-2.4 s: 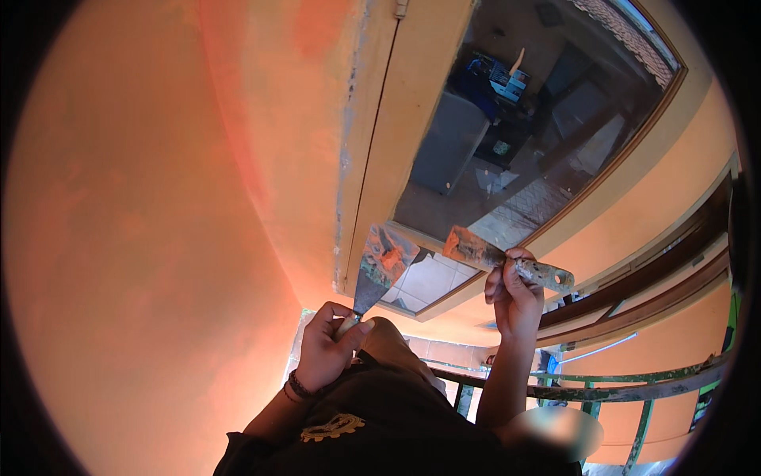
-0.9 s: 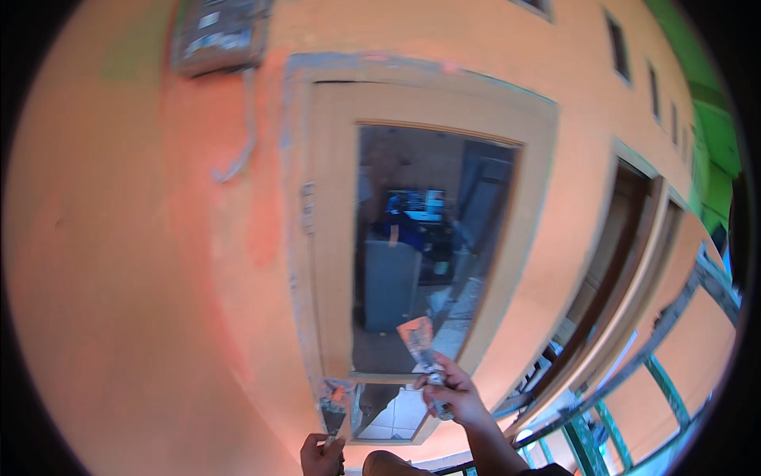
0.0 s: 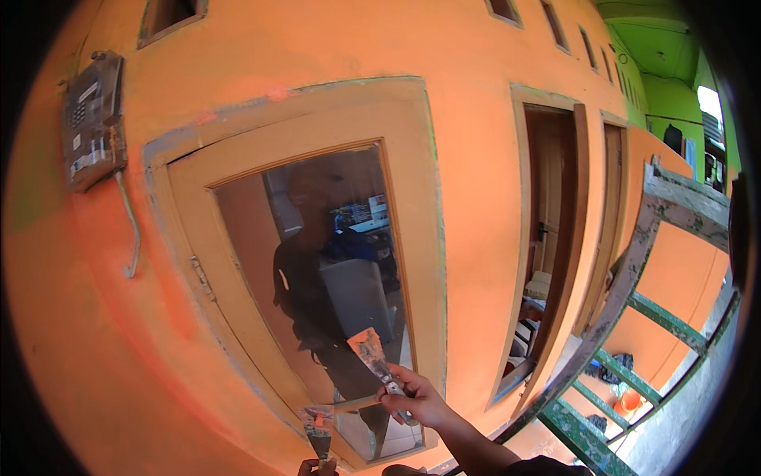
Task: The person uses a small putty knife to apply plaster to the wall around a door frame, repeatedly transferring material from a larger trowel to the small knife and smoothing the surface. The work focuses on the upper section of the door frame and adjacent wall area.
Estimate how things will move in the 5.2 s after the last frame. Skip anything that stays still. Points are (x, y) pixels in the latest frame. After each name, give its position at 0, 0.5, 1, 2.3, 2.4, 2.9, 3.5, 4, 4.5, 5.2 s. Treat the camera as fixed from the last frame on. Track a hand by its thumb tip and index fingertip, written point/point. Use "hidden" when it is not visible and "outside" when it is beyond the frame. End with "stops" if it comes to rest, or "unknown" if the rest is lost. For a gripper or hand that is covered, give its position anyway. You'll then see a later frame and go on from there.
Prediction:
wide putty knife: (320, 438) (325, 438) (318, 440) (308, 431) (307, 430) (300, 376) (249, 233) (250, 233) (260, 246) (286, 435)
narrow putty knife: (382, 370) (383, 370) (474, 258) (329, 107) (324, 109) (325, 110) (325, 103) (323, 107) (352, 204) (315, 389)
left hand: (330, 462)/(325, 462) (337, 462)/(332, 461) (330, 466)/(325, 465) (319, 456)/(314, 455) (321, 453)/(315, 451) (318, 407)/(309, 407) (271, 266)/(268, 270) (273, 265)/(269, 266) (275, 288)/(275, 289) (287, 470)/(289, 463)
right hand: (385, 400)/(379, 365) (388, 397)/(380, 367) (437, 279)/(452, 258) (332, 152)/(342, 112) (328, 154)/(334, 114) (331, 153)/(337, 115) (326, 149)/(334, 110) (327, 146)/(334, 111) (369, 215)/(351, 201) (333, 387)/(319, 382)

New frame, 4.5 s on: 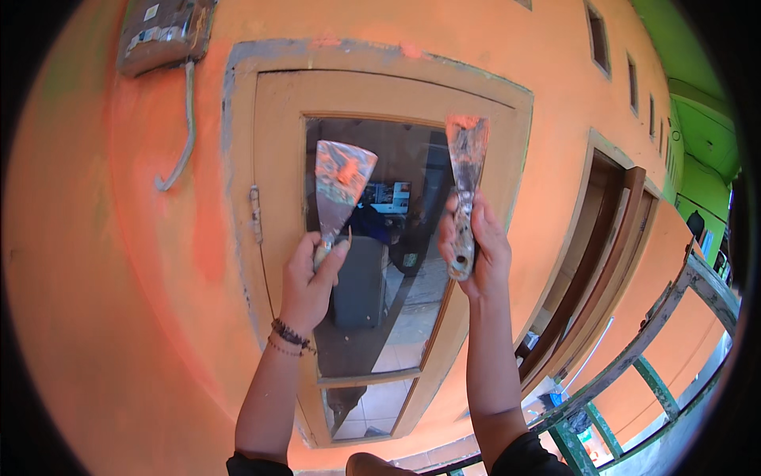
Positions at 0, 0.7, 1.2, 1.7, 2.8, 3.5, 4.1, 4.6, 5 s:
wide putty knife: (337, 199) (302, 412) (295, 460) outside outside outside (250, 462) (256, 453) (262, 455)
narrow putty knife: (465, 188) (351, 368) (332, 412) (332, 434) (283, 438) (287, 440) (320, 416) (302, 461) (301, 465)
left hand: (342, 249)/(336, 250) (296, 453)/(296, 444) outside outside outside outside outside outside outside
right hand: (483, 204)/(461, 184) (372, 370)/(360, 362) (355, 399)/(340, 403) (352, 415)/(335, 425) (305, 444)/(293, 439) (308, 443)/(294, 439) (336, 428)/(322, 425) (324, 469)/outside (322, 473)/outside

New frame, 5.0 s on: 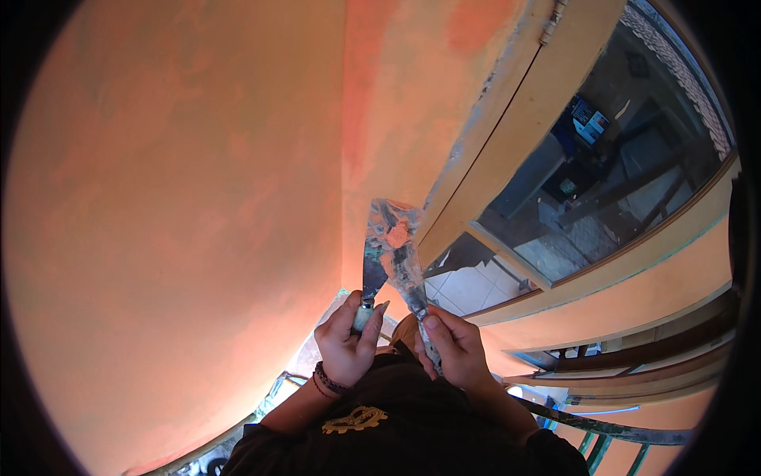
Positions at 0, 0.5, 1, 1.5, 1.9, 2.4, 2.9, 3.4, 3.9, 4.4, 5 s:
wide putty knife: (377, 262) (384, 265) (370, 277) (369, 252) (386, 260) (384, 267) (399, 258) (401, 257) (407, 261) (410, 267) (423, 260)
narrow putty knife: (415, 297) (438, 283) (447, 285) (451, 281) (489, 295) (494, 283) (464, 268) (459, 265) (473, 263) (475, 275) (469, 254)
left hand: (376, 310)/(367, 294) (369, 309)/(358, 293) (338, 301)/(335, 285) (344, 281)/(338, 275) (384, 295)/(376, 291) (385, 302)/(376, 307) (398, 301)/(389, 305) (397, 302)/(390, 303) (400, 307)/(392, 309) (403, 302)/(394, 308) (416, 307)/(406, 305)
right hand: (431, 320)/(412, 319) (453, 305)/(434, 313) (466, 301)/(458, 319) (468, 297)/(449, 288) (494, 314)/(489, 323) (498, 303)/(491, 311) (466, 299)/(461, 302) (463, 303)/(456, 301) (475, 300)/(466, 292) (477, 297)/(466, 292) (480, 285)/(484, 260)

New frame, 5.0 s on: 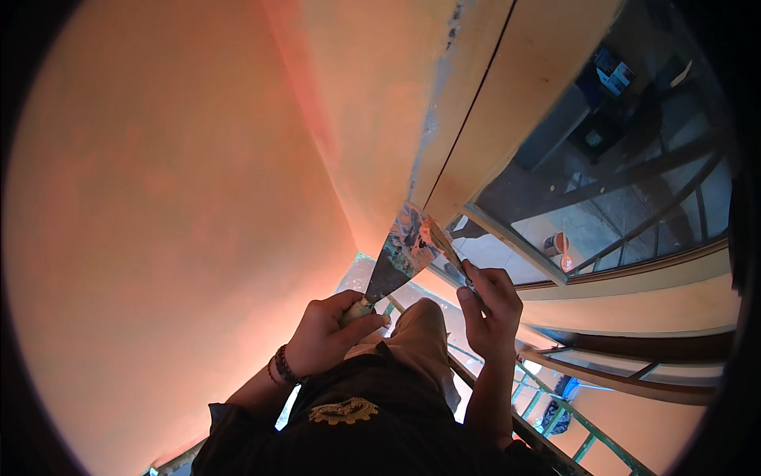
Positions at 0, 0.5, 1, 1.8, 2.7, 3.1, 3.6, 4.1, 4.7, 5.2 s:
wide putty knife: (392, 264) (368, 269) (365, 278) (341, 270) (366, 271) (372, 262) (370, 256) (368, 254) (372, 253) (387, 248)
narrow putty knife: (452, 255) (429, 259) (425, 277) (439, 279) hidden hidden hidden hidden hidden hidden
left hand: (379, 322)/(371, 316) (349, 329)/(341, 323) (343, 335)/(340, 329) (326, 325)/(324, 322) (352, 314)/(343, 326) (358, 305)/(349, 316) (357, 298)/(346, 311) (355, 295)/(344, 309) (359, 291)/(351, 306) (374, 285)/(365, 298)
right hand: (465, 293)/(470, 264) (448, 289)/(442, 267) (451, 309)/(441, 287) (461, 309)/(449, 282) unknown

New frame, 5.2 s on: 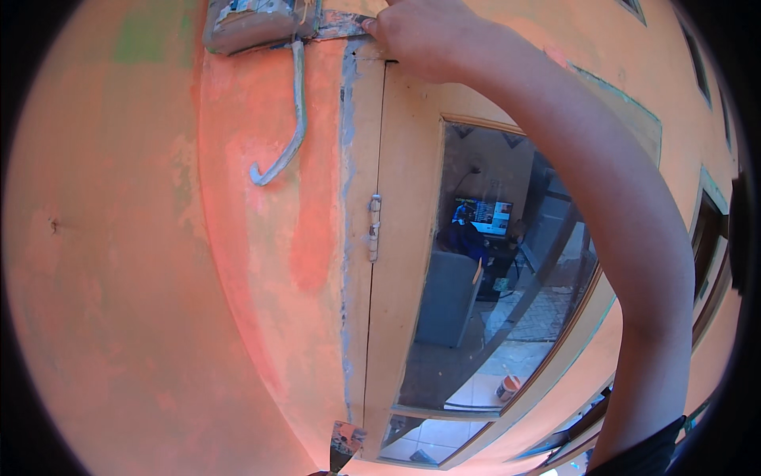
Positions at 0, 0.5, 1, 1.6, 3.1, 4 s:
wide putty knife: (344, 449) (338, 448) (313, 439) (302, 456) (298, 458) (333, 446)
narrow putty knife: (353, 25) (401, 21) (438, 195) (364, 414) (420, 401) (401, 428)
left hand: (344, 475)/outside (336, 475)/outside (326, 469)/outside outside outside outside
right hand: (395, 36)/(394, 33) (463, 42)/(436, 33) (449, 267)/(447, 211) (391, 433)/(369, 417) (451, 423)/(425, 403) (429, 433)/(415, 438)

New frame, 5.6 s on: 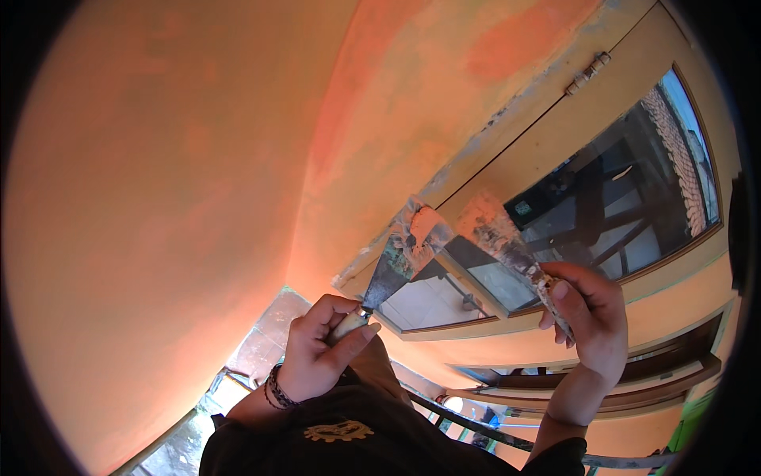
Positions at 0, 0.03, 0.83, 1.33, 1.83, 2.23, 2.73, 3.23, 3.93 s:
wide putty knife: (390, 269) (390, 271) (384, 258) (385, 262) (343, 232) (363, 246) (351, 249) (317, 236) (327, 253)
narrow putty knife: (521, 258) (517, 265) (479, 248) (462, 246) (491, 255) (479, 234) (458, 251) (478, 250) hidden
left hand: (371, 331)/(359, 315) (369, 332)/(358, 316) (367, 320)/(358, 303) (364, 321)/(358, 306) (326, 299)/(320, 288) (339, 317)/(333, 302) (335, 317)/(327, 301) (308, 300)/(300, 290) (311, 300)/(311, 295)
right hand: (554, 287)/(545, 273) (551, 290)/(540, 277) (510, 295)/(512, 267) (504, 292)/(498, 259) (529, 276)/(517, 253) (517, 266)/(516, 236) (502, 291)/(497, 261) (521, 284)/(524, 248) (645, 39)/(657, 17)

